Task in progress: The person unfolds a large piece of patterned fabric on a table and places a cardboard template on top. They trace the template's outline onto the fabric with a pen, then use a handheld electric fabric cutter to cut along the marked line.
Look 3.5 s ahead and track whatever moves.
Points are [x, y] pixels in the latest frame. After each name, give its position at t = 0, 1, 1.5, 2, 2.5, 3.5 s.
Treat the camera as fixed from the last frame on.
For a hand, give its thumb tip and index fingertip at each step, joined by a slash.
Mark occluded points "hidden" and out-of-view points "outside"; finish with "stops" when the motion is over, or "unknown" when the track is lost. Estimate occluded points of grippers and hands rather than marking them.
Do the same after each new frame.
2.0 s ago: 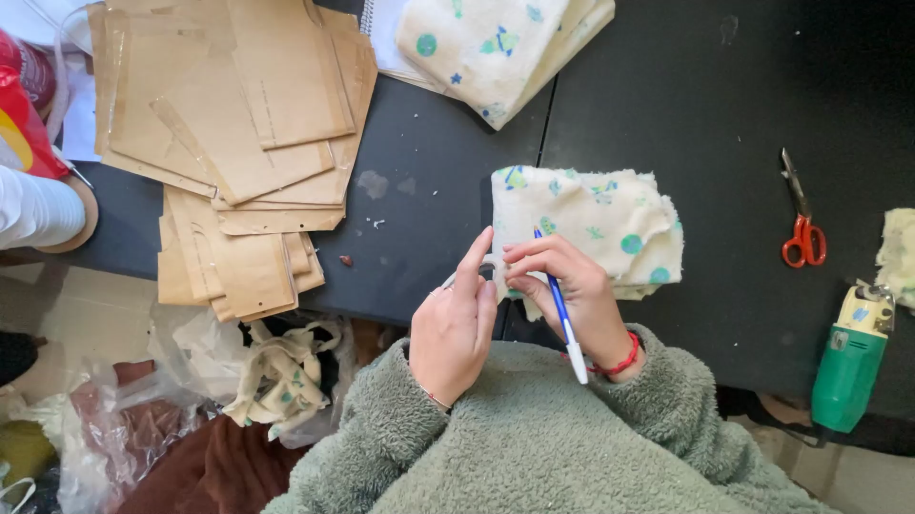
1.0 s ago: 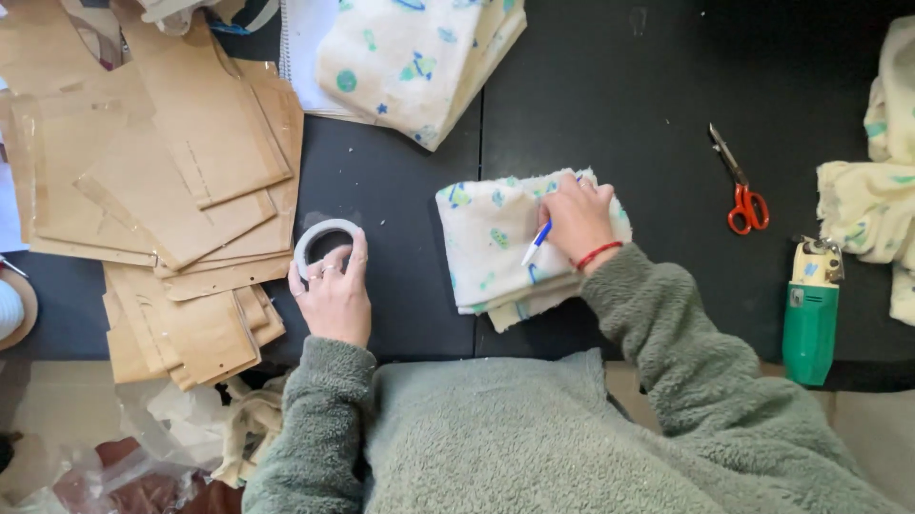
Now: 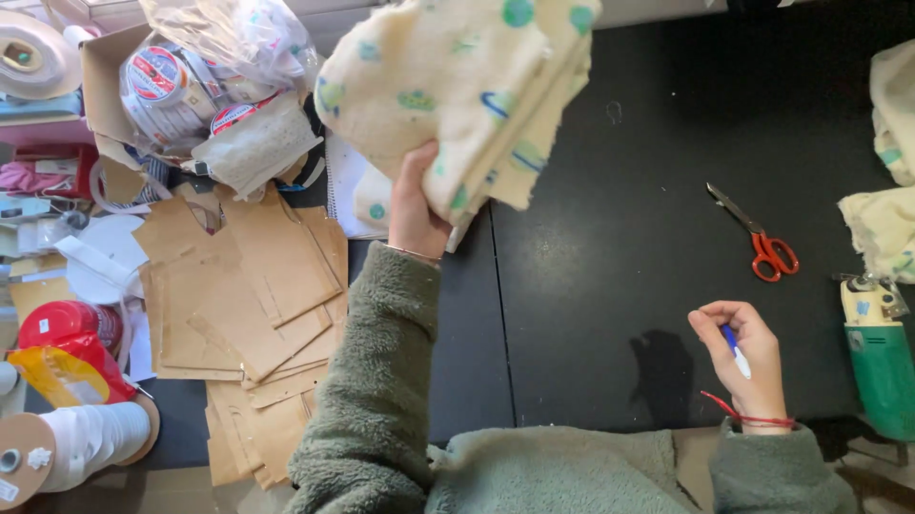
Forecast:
blue pen with white cap: [733, 347] [696, 333] [566, 319] [436, 356] [441, 353] hidden
small stack of cut patterned fabric pieces: [457, 100] [439, 82] [418, 138] [418, 138] [418, 138] hidden
stack of curved-cut patterned fabric pieces: [379, 197] [423, 85] [414, 162] [414, 162] [414, 162] hidden
red-handled scissors: [761, 238] [761, 238] [761, 238] [761, 238] [761, 238] [802, 333]
large cream space-patterned fabric: [886, 193] [886, 193] [886, 193] [886, 193] [886, 193] outside
left hand: [429, 145]/[451, 134] [418, 91]/[410, 85] [427, 332]/[444, 337] [357, 429]/[377, 447] [376, 388]/[394, 401] [844, 334]/[855, 322]
right hand: [695, 318]/[702, 313] [662, 319]/[668, 309] [563, 347]/[566, 347] [459, 386]/[462, 364] [581, 387]/[586, 374] outside

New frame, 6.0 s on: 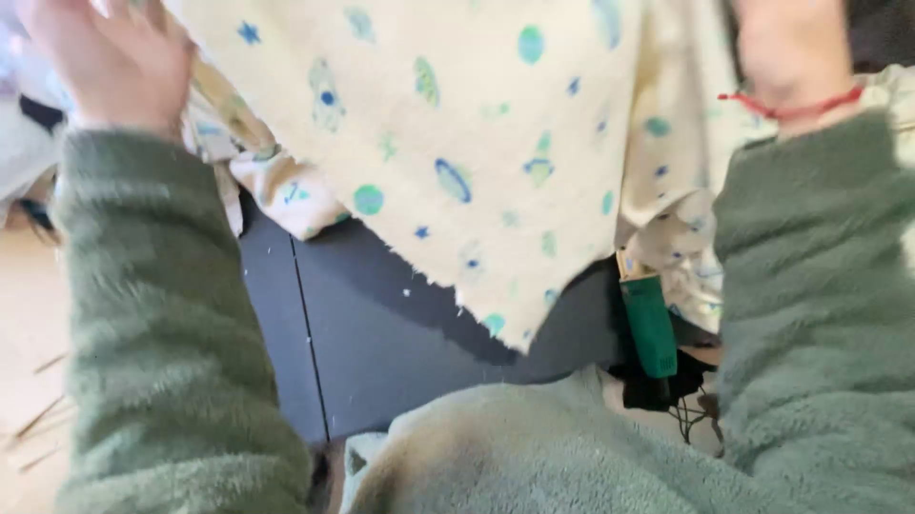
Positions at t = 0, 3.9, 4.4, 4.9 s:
roll of masking tape: outside outside outside [121, 469]
red-handled scissors: hidden [72, 383] [72, 383] [164, 379]
green electric fabric cutter: [646, 314] [646, 314] [675, 325] [503, 369]
large cream space-patterned fabric: [472, 143] [461, 211] [440, 211] [440, 211]
left hand: [125, 31]/outside [93, 264]/[26, 262] [285, 464]/[276, 452] [240, 373]/[222, 350]

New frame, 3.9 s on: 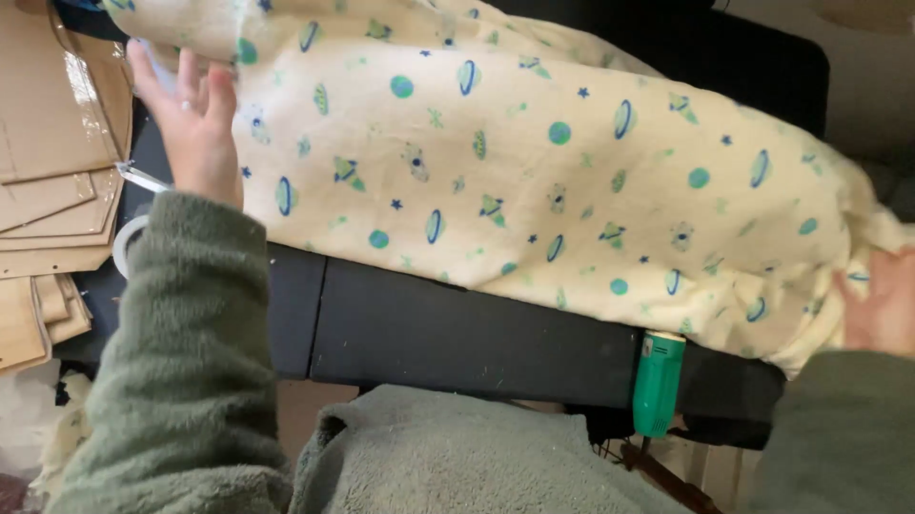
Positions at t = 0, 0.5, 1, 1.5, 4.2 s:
roll of masking tape: [131, 247] [131, 247] [166, 271] [98, 289] [173, 228]
red-handled scissors: [146, 178] [146, 178] [221, 214] [197, 209] [228, 164]
green electric fabric cutter: [659, 374] [651, 364] [488, 347] [312, 324] [232, 261]
large cream space-patterned fabric: [529, 178] [507, 173] [507, 173] [507, 173] [596, 267]
left hand: [216, 77]/[150, 52] [286, 342]/[283, 328] [272, 246]/[268, 217] [191, 265]/[209, 237] [292, 375]/[273, 369]
right hand: [856, 271]/[868, 251] [628, 377]/[669, 366] [499, 387]/[515, 334] [339, 368]/[334, 307] [880, 481]/[884, 483]

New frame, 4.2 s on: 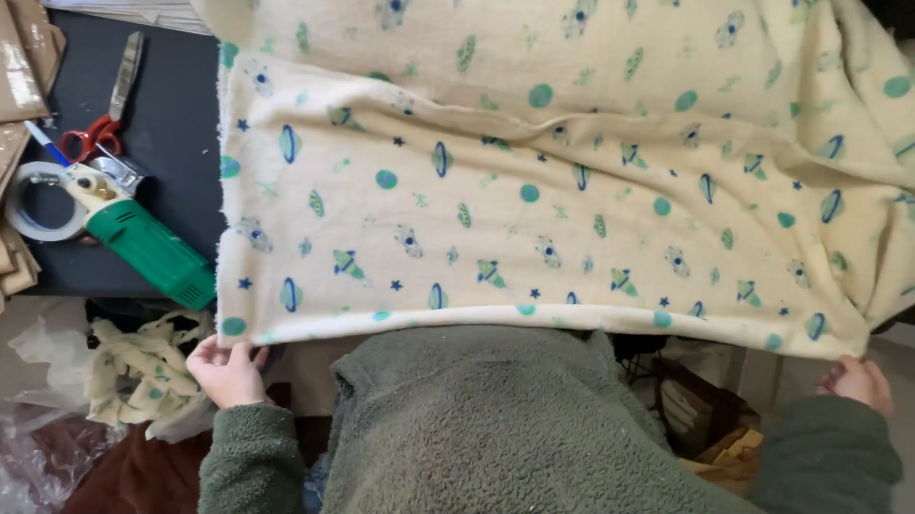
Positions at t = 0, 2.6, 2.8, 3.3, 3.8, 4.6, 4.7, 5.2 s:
large cream space-patterned fabric: [550, 178] [539, 123] [524, 139] [555, 120] [534, 151] [503, 157] [517, 162] [523, 87]
left hand: [238, 340]/[217, 337] [225, 87]/[220, 86] [248, 142]/[255, 140] [275, 220]/[282, 197] [282, 304]/[313, 293] [238, 330]/[215, 326] [226, 319]/[192, 311] [196, 119]/[205, 112]
right hand: [854, 356]/[858, 357] [885, 117]/[879, 116] [884, 107]/[895, 99] [859, 145]/[905, 109] [775, 291]/[736, 283] [860, 321]/[847, 319] [871, 310]/[868, 314] [892, 126]/[883, 125]

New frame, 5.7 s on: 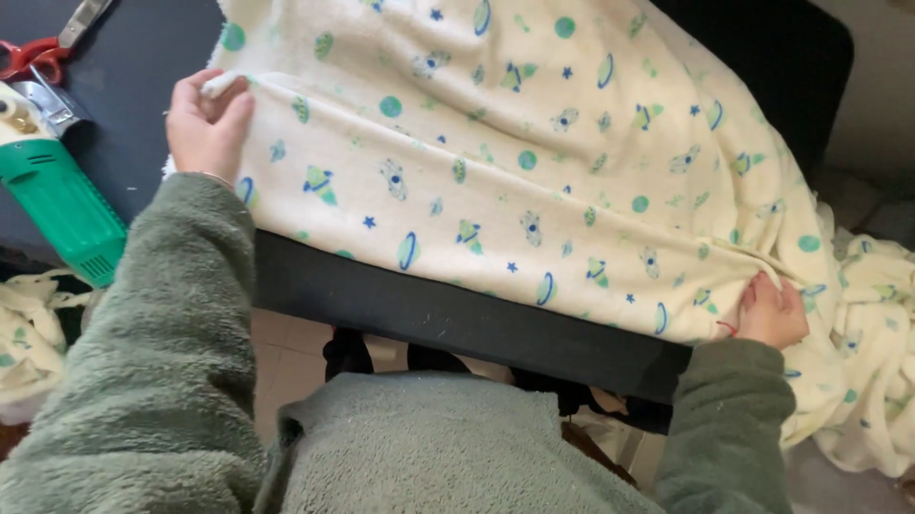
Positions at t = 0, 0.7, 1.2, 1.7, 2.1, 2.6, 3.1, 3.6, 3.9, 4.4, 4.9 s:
large cream space-patterned fabric: [522, 164] [511, 159] [478, 133] [455, 101] [472, 126] [467, 133] [511, 144] [515, 132] [515, 138] [543, 153] [464, 104]
left hand: [244, 96]/[223, 74] [438, 262]/[426, 214] [200, 214]/[182, 214] [343, 177]/[352, 155] [215, 113]/[211, 71] [176, 119]/[160, 107] [132, 142]/[113, 128] [215, 87]/[196, 71] [275, 118]/[288, 119] [330, 186]/[325, 128] [210, 192]/[181, 180]
right hand: [766, 280]/[781, 276] [501, 273]/[522, 233] [503, 264]/[531, 225] [416, 225]/[439, 185] [540, 249]/[575, 224] [679, 287]/[701, 256] [798, 347]/[792, 335] [770, 282]/[771, 277] [699, 272]/[718, 261] [662, 277]/[688, 269] [390, 191]/[396, 158]

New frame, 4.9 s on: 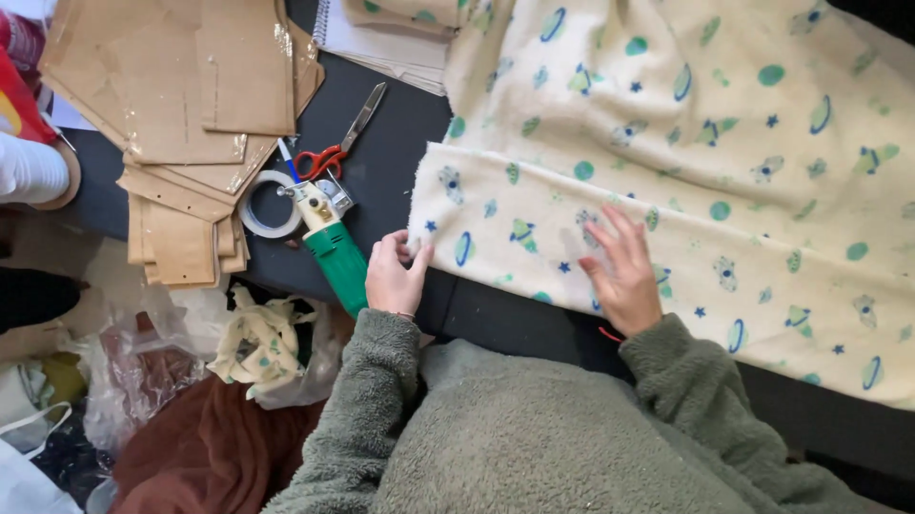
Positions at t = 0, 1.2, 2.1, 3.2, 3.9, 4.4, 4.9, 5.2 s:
large cream space-patterned fabric: [672, 178] [664, 174] [671, 178] [638, 191] [642, 193] [650, 198] [658, 196] [675, 197]
left hand: [427, 248]/[406, 237] [444, 186]/[439, 179] [441, 163]/[432, 150] [416, 267]/[410, 246] [407, 259]/[398, 239] [404, 265]/[396, 253] [385, 270]/[386, 254] [474, 241]/[481, 209]
right hand: [586, 257]/[593, 225] [515, 244]/[519, 229] [505, 247]/[497, 251] [497, 197]/[486, 204] [483, 185]/[475, 166] [509, 272]/[514, 237] [504, 275]/[509, 236] [502, 277]/[507, 238]

